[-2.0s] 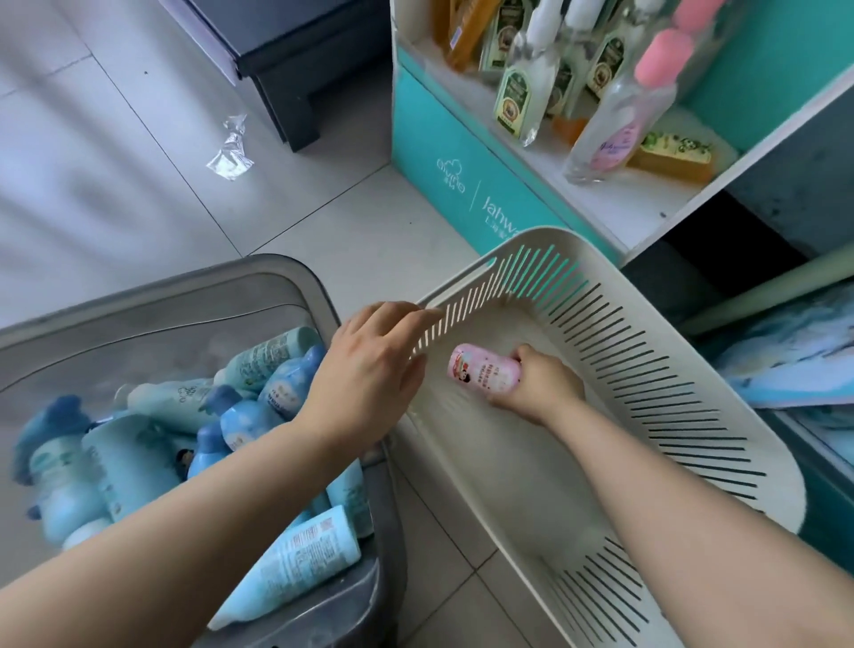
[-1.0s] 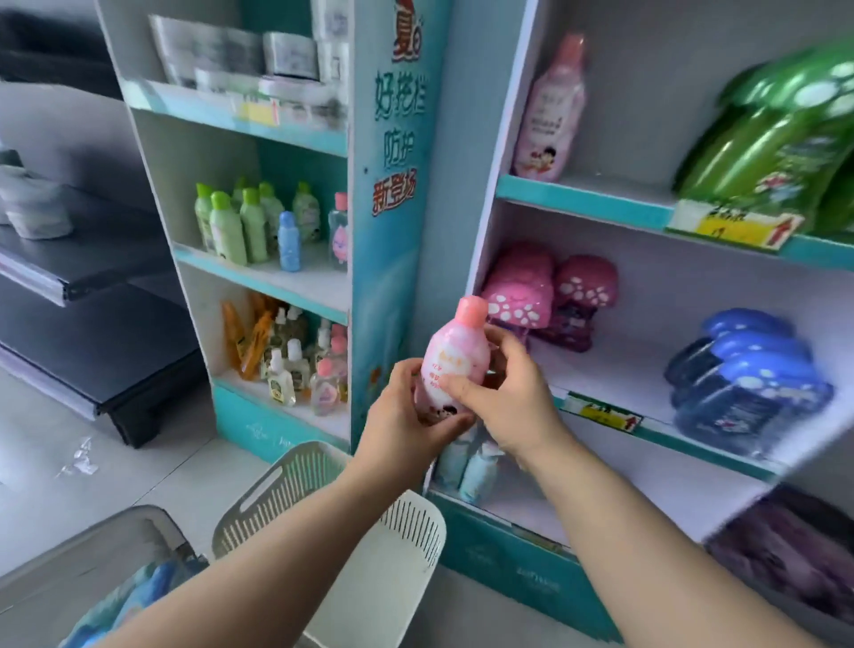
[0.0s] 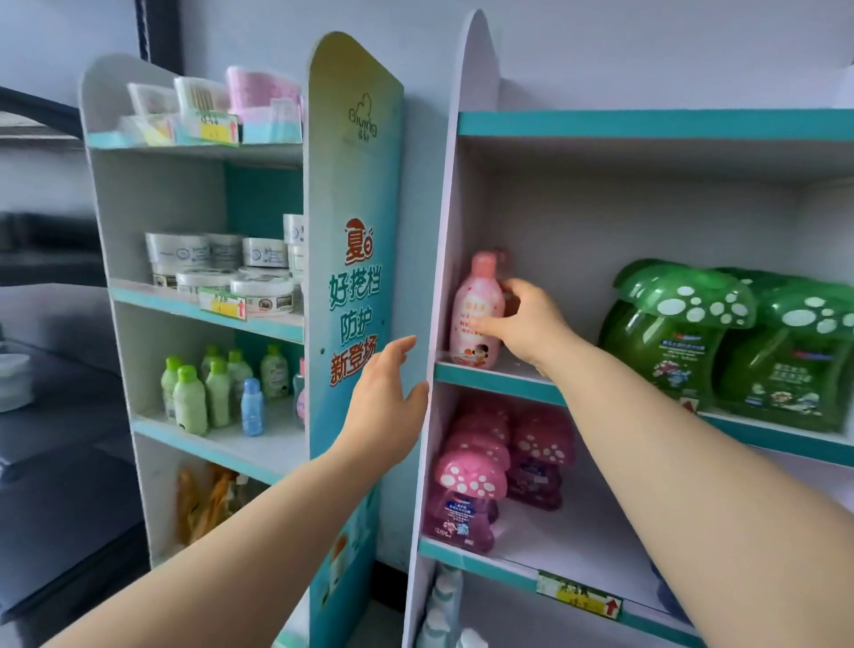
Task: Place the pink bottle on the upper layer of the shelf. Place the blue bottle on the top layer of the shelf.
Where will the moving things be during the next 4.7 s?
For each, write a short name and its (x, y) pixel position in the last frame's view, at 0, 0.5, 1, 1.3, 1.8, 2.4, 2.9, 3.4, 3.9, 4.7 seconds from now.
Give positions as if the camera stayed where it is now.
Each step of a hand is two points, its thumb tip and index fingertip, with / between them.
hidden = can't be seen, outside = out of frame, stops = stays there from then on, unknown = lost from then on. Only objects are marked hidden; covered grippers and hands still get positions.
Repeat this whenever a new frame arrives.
blue cartoon bottle: hidden hidden outside outside outside outside outside (248, 634) (546, 470) (603, 165)
blue cartoon bottle: outside outside outside outside outside outside outside (359, 607) (655, 499) (760, 189)
left hand: (422, 378)/(413, 334) (294, 457)/(283, 389) outside outside outside outside outside (273, 616)/(292, 557) (564, 453)/(555, 421) (625, 127)/(603, 134)
right hand: (471, 324)/(487, 284) (366, 408)/(381, 343) outside outside outside outside outside (356, 638)/(372, 537) (640, 526)/(658, 449) (740, 194)/(789, 123)

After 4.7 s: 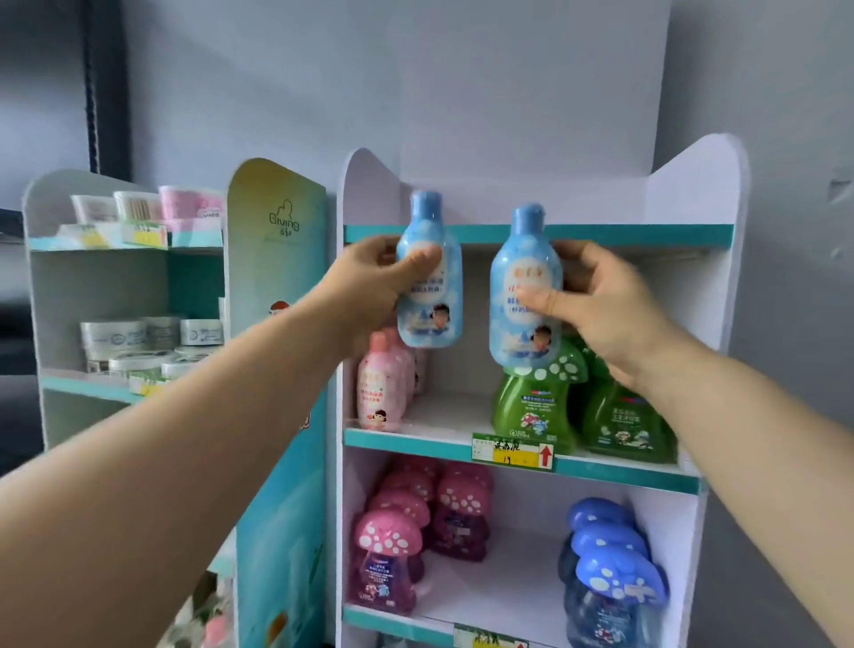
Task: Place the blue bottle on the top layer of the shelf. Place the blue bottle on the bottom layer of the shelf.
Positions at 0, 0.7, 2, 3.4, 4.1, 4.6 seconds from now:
blue cartoon bottle: (428, 274) (407, 153) (395, 157) hidden hidden hidden
blue cartoon bottle: (526, 291) (463, 107) (418, 176) hidden hidden hidden
left hand: (435, 250)/(430, 250) (411, 128)/(404, 128) (398, 159)/(389, 147) outside outside outside
right hand: (515, 295)/(537, 248) (459, 102)/(471, 92) (415, 203)/(414, 184) outside outside outside

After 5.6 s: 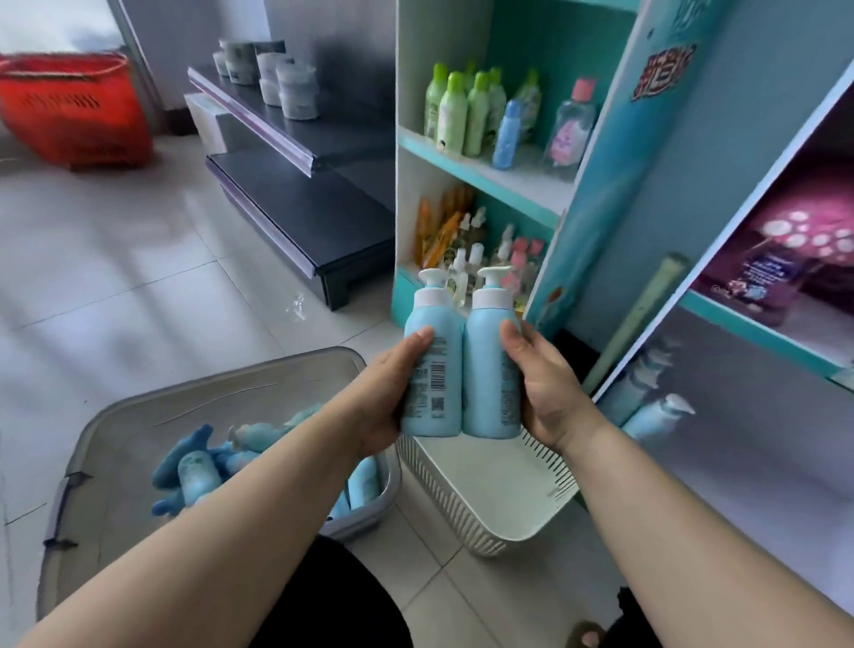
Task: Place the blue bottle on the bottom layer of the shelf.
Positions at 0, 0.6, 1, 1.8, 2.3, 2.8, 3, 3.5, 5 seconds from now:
light blue pump bottle: (491, 363) (679, 401) (743, 473) (695, 430) (670, 397) (688, 390) stops
light blue pump bottle: (432, 361) (601, 388) (654, 416) (661, 409) (649, 413) (665, 426) (681, 439) (730, 431) (713, 371)
left hand: (433, 333)/(458, 351) (601, 358)/(589, 376) (628, 411)/(622, 398) (637, 426)/(618, 408) (631, 431)/(619, 416) (659, 433)/(637, 425) (677, 440)/(668, 437) (640, 421)/(647, 405) (527, 386)/(528, 357)
right hand: (496, 319)/(480, 319) (716, 345)/(642, 358) (735, 456)/(750, 427) (688, 436)/(708, 412) (662, 420)/(675, 393) (672, 451)/(675, 426) (658, 469)/(653, 438) (697, 447)/(728, 426) (649, 412)/(649, 376)

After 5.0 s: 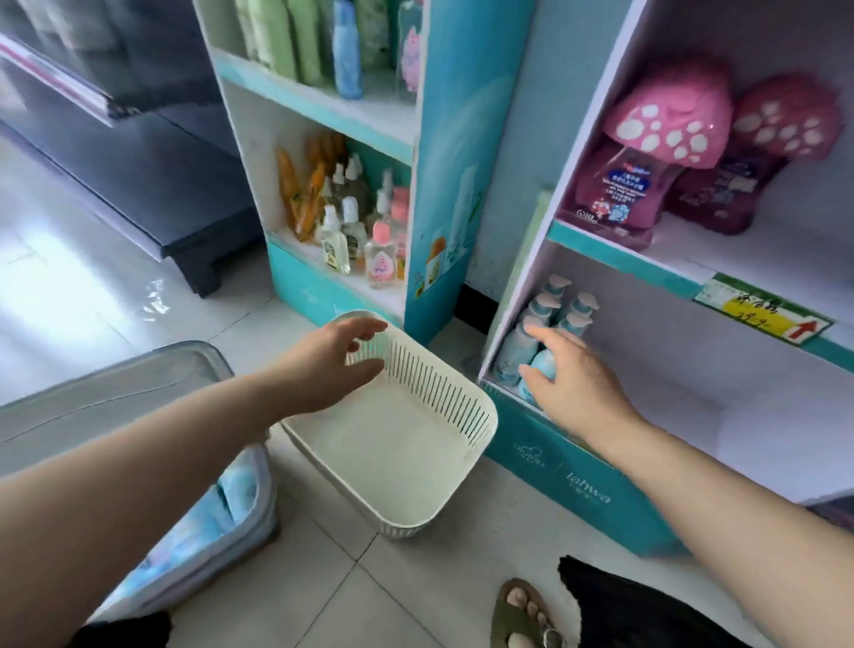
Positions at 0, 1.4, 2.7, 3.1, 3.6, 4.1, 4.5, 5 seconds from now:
light blue pump bottle: hidden outside (244, 383) (370, 367) (404, 309) (368, 300) (400, 345) (445, 358)
light blue pump bottle: hidden (74, 470) (311, 345) (514, 345) (549, 326) (500, 325) (508, 302) (553, 369)
left hand: (386, 358)/(388, 322) (14, 549)/outside (195, 426)/(224, 351) (309, 412)/(327, 326) (360, 295)/(326, 229) (379, 290)/(360, 277) (418, 342)/(416, 325) (468, 370)/(456, 344)
right hand: (524, 363)/(523, 323) (112, 484)/(122, 449) (337, 347)/(305, 339) (531, 339)/(454, 331) (566, 313)/(480, 294) (485, 316)/(470, 301) (521, 288)/(489, 277) (525, 383)/(558, 328)

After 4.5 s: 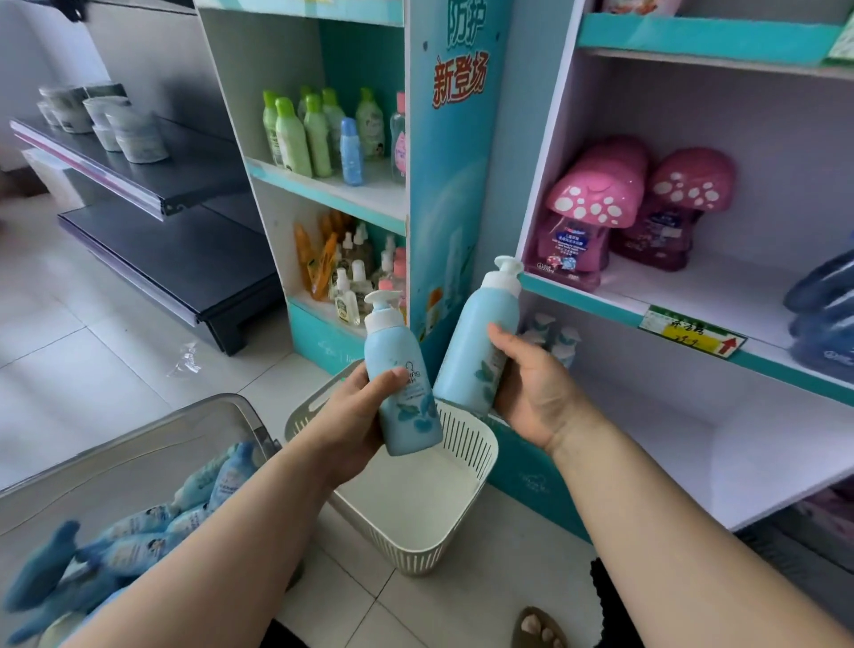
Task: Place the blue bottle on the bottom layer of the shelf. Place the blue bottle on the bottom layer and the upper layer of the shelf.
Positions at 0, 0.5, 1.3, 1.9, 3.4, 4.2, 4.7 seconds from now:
light blue pump bottle: (399, 381) (439, 390) (505, 420) (538, 443) (590, 375) hidden hidden
light blue pump bottle: (478, 341) (526, 394) (577, 418) (577, 410) (577, 410) hidden hidden
left hand: (411, 376)/(412, 364) (456, 398)/(447, 378) (514, 433)/(510, 409) (548, 451)/(538, 432) (513, 416)/(517, 382) (92, 522)/(77, 485) (124, 564)/(110, 533)
right hand: (485, 329)/(465, 322) (504, 406)/(530, 359) (558, 427)/(587, 405) (574, 435)/(584, 412) (609, 420)/(611, 398) (234, 469)/(218, 426) (249, 497)/(248, 492)

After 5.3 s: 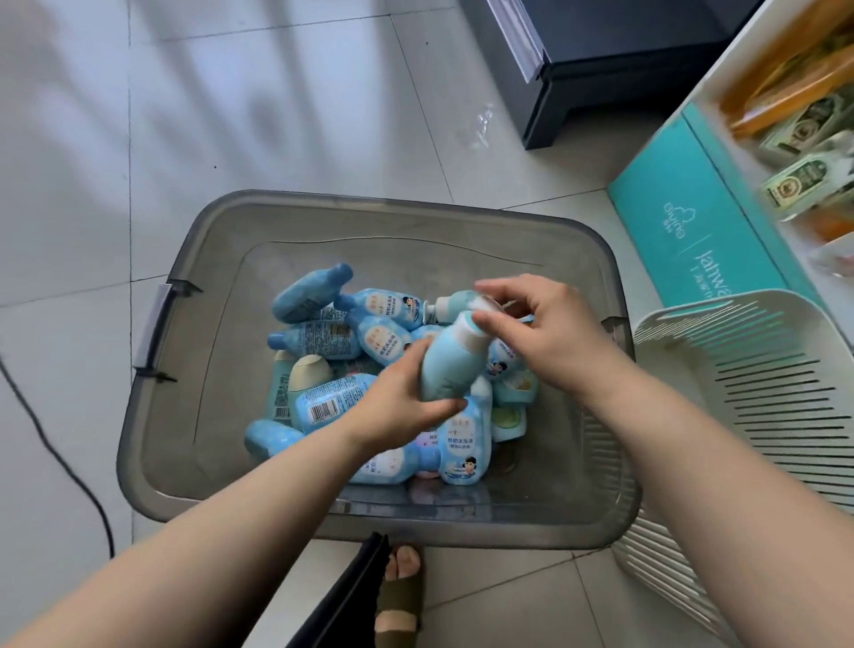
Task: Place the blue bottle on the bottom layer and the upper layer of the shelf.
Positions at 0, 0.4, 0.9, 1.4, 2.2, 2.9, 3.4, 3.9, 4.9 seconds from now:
light blue pump bottle: (454, 358) (407, 337) (500, 335) hidden hidden hidden hidden hidden outside
blue cartoon bottle: (502, 357) (499, 356) (599, 371) hidden hidden hidden hidden hidden outside
left hand: (466, 399)/(454, 348) (435, 379)/(412, 341) (523, 369)/(514, 343) unknown
right hand: (474, 309)/(475, 280) (523, 349)/(514, 315) (605, 399)/(607, 337) unknown

